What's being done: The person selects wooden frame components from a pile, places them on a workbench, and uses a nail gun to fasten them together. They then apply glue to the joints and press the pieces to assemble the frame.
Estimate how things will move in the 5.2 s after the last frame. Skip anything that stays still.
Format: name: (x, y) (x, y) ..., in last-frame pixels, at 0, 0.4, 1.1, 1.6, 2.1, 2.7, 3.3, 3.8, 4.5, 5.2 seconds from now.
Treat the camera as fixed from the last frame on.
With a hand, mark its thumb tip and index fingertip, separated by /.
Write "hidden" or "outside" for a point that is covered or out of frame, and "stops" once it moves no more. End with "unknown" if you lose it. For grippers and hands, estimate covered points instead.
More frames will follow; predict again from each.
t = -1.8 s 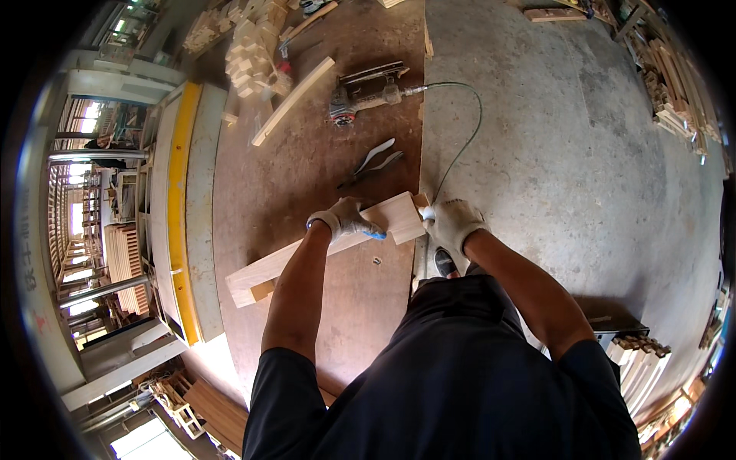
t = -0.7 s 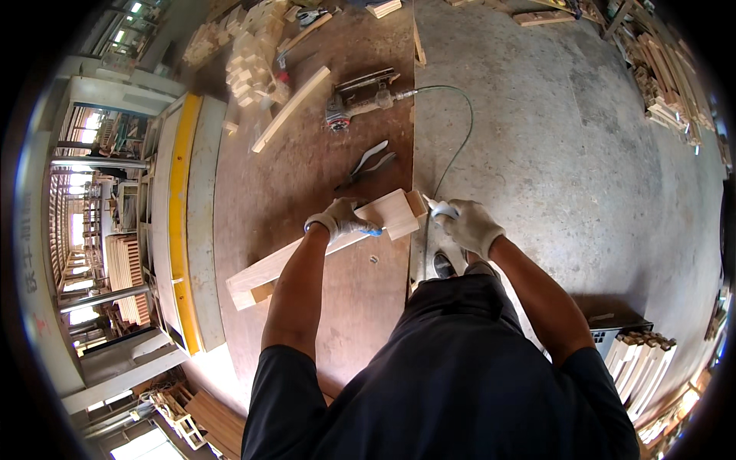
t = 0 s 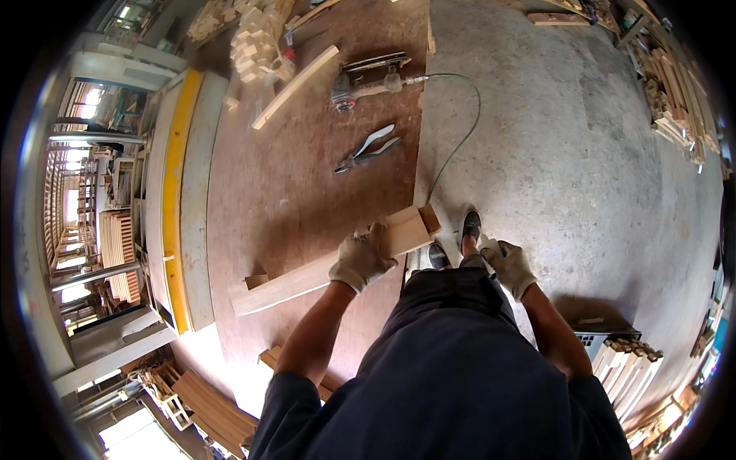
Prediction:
long wooden frame piece with end blocks: (331, 267) (330, 275) (319, 280) (299, 237) (277, 209) stops
small white glue bottle: (488, 245) (485, 243) (492, 225) (497, 208) (541, 192) (574, 131) (552, 51) (525, 6) outside outside
left hand: (393, 261)/(380, 229) (392, 267)/(379, 230) (348, 281)/(330, 252) (320, 250)/(295, 230) (299, 254)/(261, 240) (460, 165)/(429, 145) (496, 63)/(488, 64) (465, 83)/(462, 86) (481, 70)/(480, 77) (507, 51)/(514, 62)
right hand: (483, 251)/(486, 253) (480, 250)/(478, 246) (490, 224)/(485, 217) (489, 211)/(487, 204) (533, 183)/(530, 182) (569, 122)/(564, 125) (547, 43)/(543, 51) outside/(519, 8) outside outside

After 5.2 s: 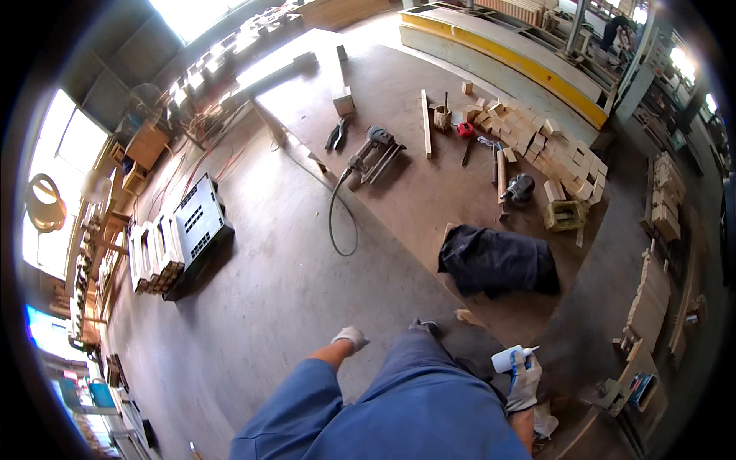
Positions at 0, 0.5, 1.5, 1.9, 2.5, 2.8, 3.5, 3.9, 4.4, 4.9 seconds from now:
small white glue bottle: (508, 359) (578, 388) (643, 398) (635, 390) hidden hidden hidden hidden hidden hidden
left hand: (370, 341)/(361, 341) (411, 383)/(406, 382) (388, 360)/(385, 359) (379, 374)/(376, 372) (372, 394)/(371, 392) (379, 401)/(378, 400) (359, 406)/(360, 405) (326, 368)/(327, 370) (310, 349)/(313, 354) (255, 300)/(260, 307)
right hand: (516, 352)/(514, 352) (588, 383)/(584, 382) (647, 399)/(646, 401) (639, 390)/(637, 393) (643, 390)/(646, 387) (557, 367)/(555, 362) (341, 334)/(342, 328) (303, 274)/(305, 272) (283, 245)/(287, 245) (242, 223)/(244, 224)

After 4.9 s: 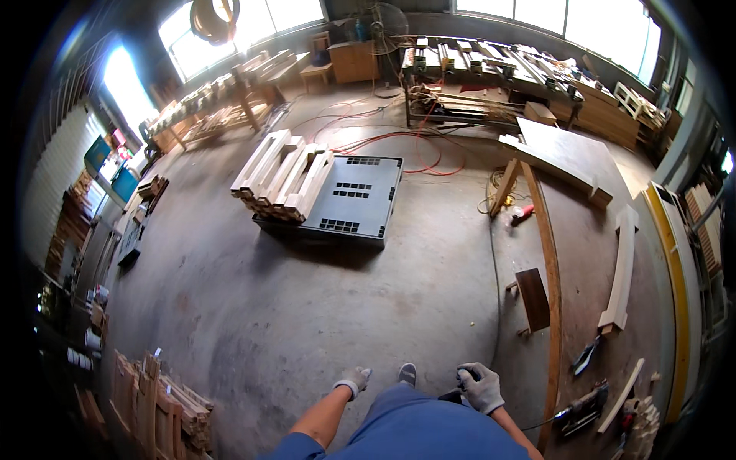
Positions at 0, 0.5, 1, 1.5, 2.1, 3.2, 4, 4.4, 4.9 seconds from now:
left hand: (369, 373)/(366, 379) (389, 392)/(381, 392) (399, 388)/(390, 391) (369, 388)/(367, 386) (388, 350)/(395, 354) (408, 366)/(411, 365) (391, 376)/(392, 376) (413, 364)/(416, 366) (487, 353)/(486, 358)
right hand: (464, 371)/(462, 369) (484, 362)/(482, 359) (490, 360)/(487, 358) (475, 358)/(473, 354) (491, 391)/(491, 387) (495, 394)/(494, 392) (498, 376)/(497, 373) (501, 375)/(499, 372) (498, 370)/(497, 364)

